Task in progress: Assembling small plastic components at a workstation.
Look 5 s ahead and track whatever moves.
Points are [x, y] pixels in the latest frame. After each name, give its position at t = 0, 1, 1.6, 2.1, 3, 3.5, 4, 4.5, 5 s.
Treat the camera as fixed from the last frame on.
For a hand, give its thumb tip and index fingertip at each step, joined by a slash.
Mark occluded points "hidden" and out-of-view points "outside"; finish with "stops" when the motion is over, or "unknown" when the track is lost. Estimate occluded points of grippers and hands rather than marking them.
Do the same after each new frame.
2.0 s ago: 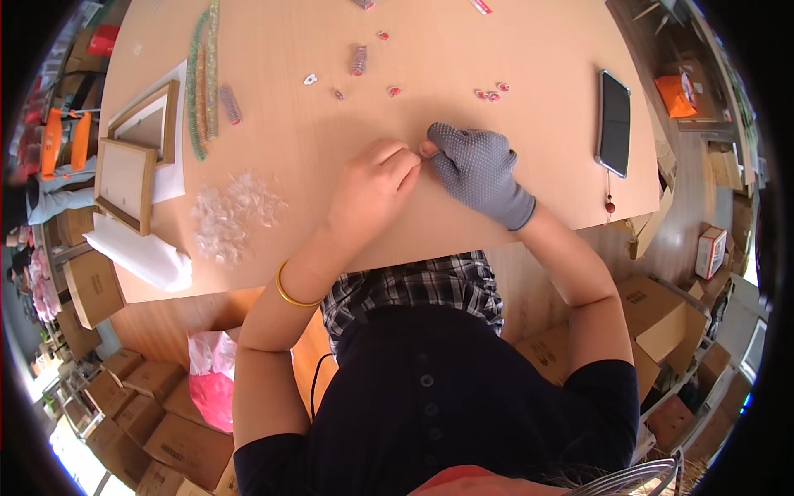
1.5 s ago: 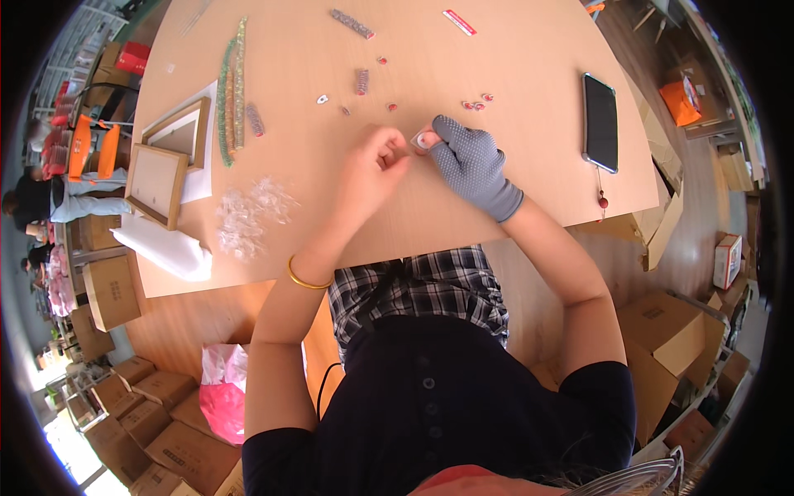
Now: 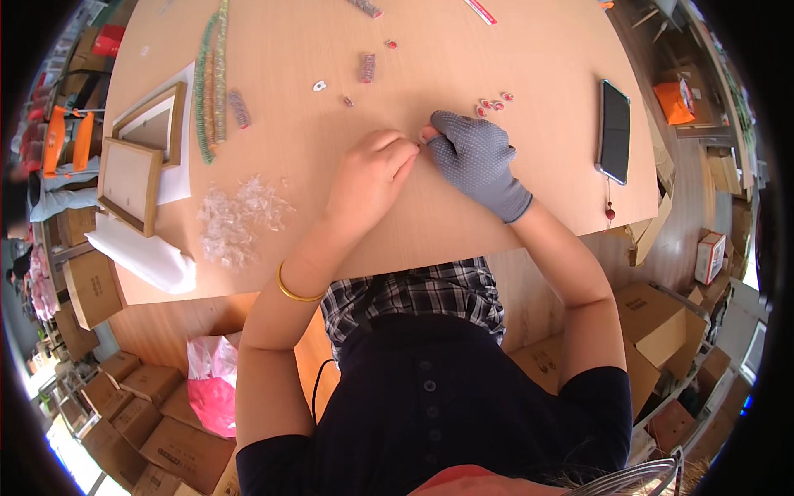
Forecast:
small white round disc tool: [426, 135] [421, 143] [420, 135] [422, 136] [440, 109] [472, 90] [461, 97] [447, 121] [436, 147]
small red and silver component: [421, 145] [421, 150] [418, 146] [421, 146] hidden hidden hidden [470, 96] [470, 96]
small red and silver component: hidden hidden hidden hidden [418, 142] [345, 98] [399, 141] [422, 152] [432, 156]
left hand: [410, 155]/[410, 151] [413, 157]/[409, 156] [409, 152]/[409, 149] [410, 154]/[411, 149] [412, 148]/[409, 145] [343, 100]/[335, 86] [400, 140]/[398, 133] [416, 160]/[416, 147] [422, 166]/[420, 163]
right hand: [427, 133]/[436, 136] [424, 141]/[435, 143] [424, 131]/[435, 135] [425, 133]/[435, 135] [445, 107]/[446, 115] [480, 87]/[478, 92] [466, 93]/[468, 98] [448, 120]/[456, 122] [438, 145]/[448, 145]

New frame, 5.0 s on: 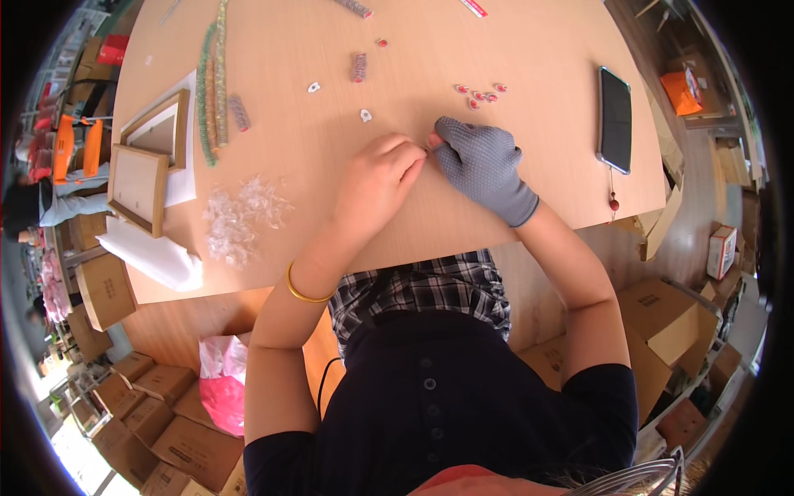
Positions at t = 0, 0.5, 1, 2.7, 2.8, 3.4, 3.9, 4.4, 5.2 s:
small white round disc tool: [431, 141] [430, 147] [430, 145] [428, 137] [442, 118] [451, 104] [429, 129] [423, 144] [424, 149]
small red and silver component: [427, 151] [427, 155] [427, 153] hidden hidden hidden [460, 108] stops
small red and silver component: [366, 115] [366, 115] [366, 115] [366, 115] [374, 123] [407, 155] [416, 161] [418, 157] [421, 156]
left hand: [418, 161]/[415, 158] [421, 163]/[416, 161] [419, 162]/[418, 159] [413, 155]/[406, 146] [394, 149]/[386, 129] [397, 150]/[394, 145] [411, 164]/[403, 154] [411, 171]/[412, 164] [409, 180]/[407, 178]
right hand: [432, 139]/[443, 139] [432, 142]/[445, 147] [431, 142]/[445, 145] [440, 128]/[437, 129] [449, 115]/[447, 119] [456, 102]/[456, 105] [431, 127]/[440, 128] [423, 143]/[436, 143] [423, 147]/[436, 147]

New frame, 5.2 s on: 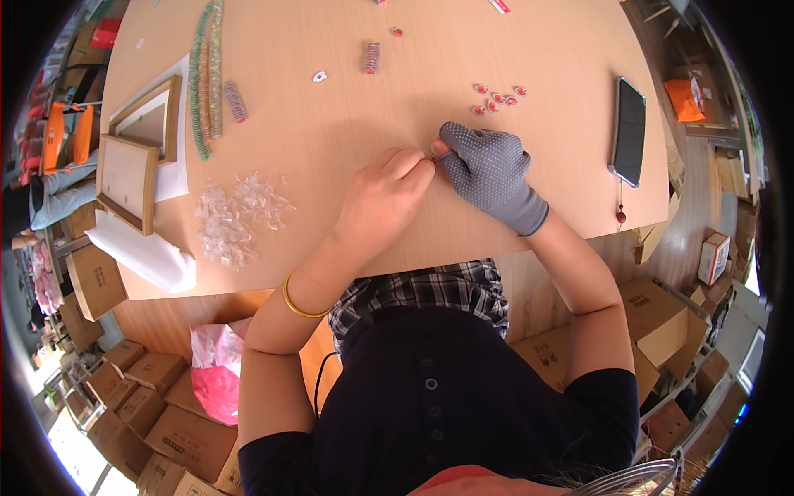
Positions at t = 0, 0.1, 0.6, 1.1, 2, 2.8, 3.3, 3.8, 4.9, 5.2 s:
small white round disc tool: [435, 149] [434, 148] [435, 146] [437, 147] [443, 143] [456, 117] [445, 132] [425, 140] [424, 150] [424, 148]
small red and silver component: [435, 159] [436, 158] [434, 157] [437, 157] [436, 157] [452, 142] hidden hidden hidden hidden
small red and silver component: [320, 77] [320, 77] [320, 77] [320, 77] [320, 77] [374, 123] [409, 156] [416, 158] stops
left hand: [418, 180]/[417, 179] [418, 181]/[417, 180] [419, 179]/[418, 179] [420, 174]/[423, 171] [422, 171]/[425, 168] [332, 92]/[333, 83] [400, 161]/[402, 148] [408, 163]/[406, 155] [411, 168]/[411, 164] unknown
right hand: [435, 146]/[448, 147] [435, 147]/[448, 148] [437, 146]/[449, 146] [440, 151]/[446, 144] [446, 142]/[451, 142] [464, 117]/[464, 110] [458, 132]/[458, 132] [428, 135]/[437, 134] [424, 145]/[437, 147] [425, 144]/[438, 146]

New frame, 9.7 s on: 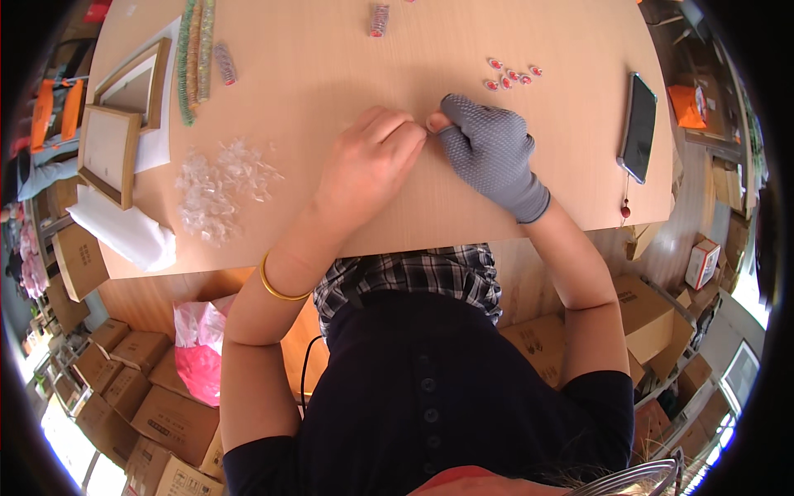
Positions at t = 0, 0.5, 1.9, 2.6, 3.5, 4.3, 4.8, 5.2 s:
small white round disc tool: [433, 123] hidden [476, 138] stops
small red and silver component: hidden [453, 87] [453, 87] [453, 87] [453, 87] [368, 171] [339, 179] [332, 162]
small red and silver component: [428, 130] [419, 118] [325, 189] [272, 16] hidden hidden hidden hidden
left hand: [414, 140]/[416, 137] [414, 127]/[411, 119] [320, 198]/[310, 203] [265, 184]/[251, 183] [244, 181]/[237, 179] [354, 186]/[348, 179] [329, 197]/[321, 201] [306, 198]/[290, 203]
right hand: [437, 123]/[444, 120] [471, 123]/[470, 103] [338, 177]/[331, 183] [269, 15]/[271, 18] [499, 55]/[496, 43] [377, 188]/[363, 174] [349, 203]/[334, 183] [327, 171]/[319, 162]

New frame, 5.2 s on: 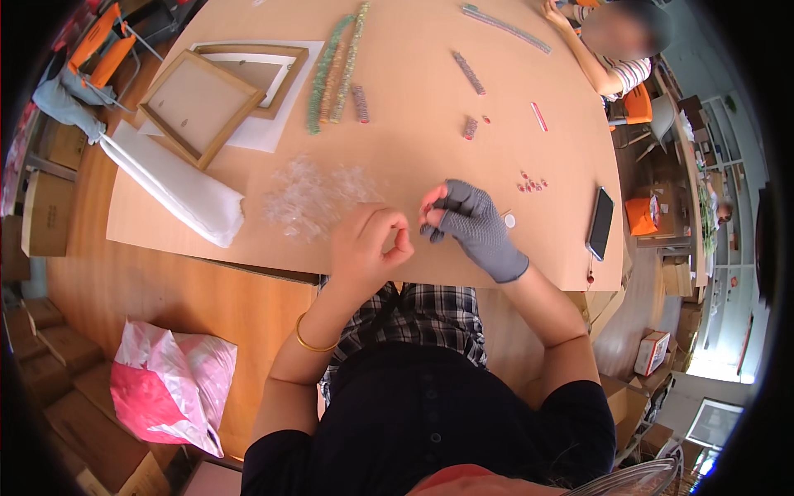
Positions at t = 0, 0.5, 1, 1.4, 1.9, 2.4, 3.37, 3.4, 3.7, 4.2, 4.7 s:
small red and silver component: [423, 213] [373, 79] hidden hidden hidden hidden hidden hidden hidden hidden hidden
small red and silver component: [543, 182] [543, 182] [543, 182] [543, 182] [545, 185] [452, 234] [425, 139] [424, 127] [387, 89] hidden hidden
short stack of red and silver components: [361, 104] [361, 104] [360, 98] [380, 113] stops
left hand: [401, 232]/[401, 228] [369, 224]/[369, 217] [368, 225]/[370, 218] [346, 215]/[347, 211] [340, 202]/[344, 195] [436, 245]/[441, 237] [377, 235]/[379, 230] [374, 234]/[377, 229] [368, 228]/[371, 220] [350, 216]/[351, 211] [370, 213]/[376, 204]
right hand: [428, 216]/[421, 208] [376, 80]/[375, 75] [358, 112]/[358, 96] [463, 120]/[461, 105] [540, 187]/[540, 180] [441, 247]/[435, 237] [422, 150]/[418, 149] [424, 130]/[421, 128] [392, 87]/[390, 86] [507, 164]/[505, 154] [522, 195]/[525, 192]

